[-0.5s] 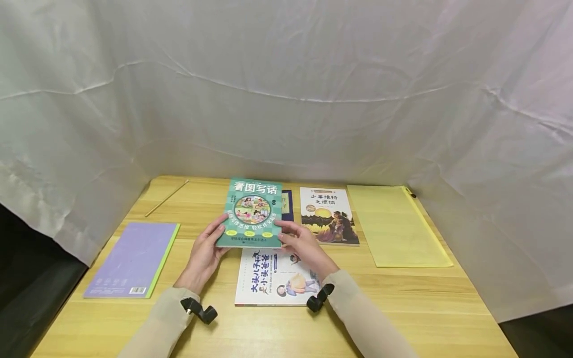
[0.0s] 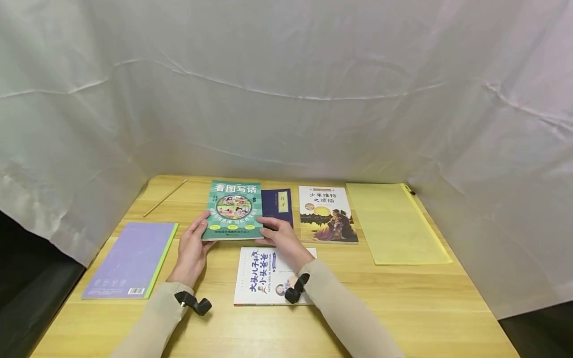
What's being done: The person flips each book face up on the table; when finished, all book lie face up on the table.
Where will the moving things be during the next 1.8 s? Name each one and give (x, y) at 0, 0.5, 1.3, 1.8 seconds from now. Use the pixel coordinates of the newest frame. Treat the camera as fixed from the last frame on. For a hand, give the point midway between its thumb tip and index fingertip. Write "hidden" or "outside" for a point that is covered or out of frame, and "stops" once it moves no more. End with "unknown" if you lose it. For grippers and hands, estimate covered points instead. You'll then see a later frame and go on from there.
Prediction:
green book with round cover illustration: (235, 209) (222, 210) stops
left hand: (208, 215) (194, 213) (200, 217) (202, 219)
right hand: (260, 224) (247, 224) (238, 226) (247, 225)

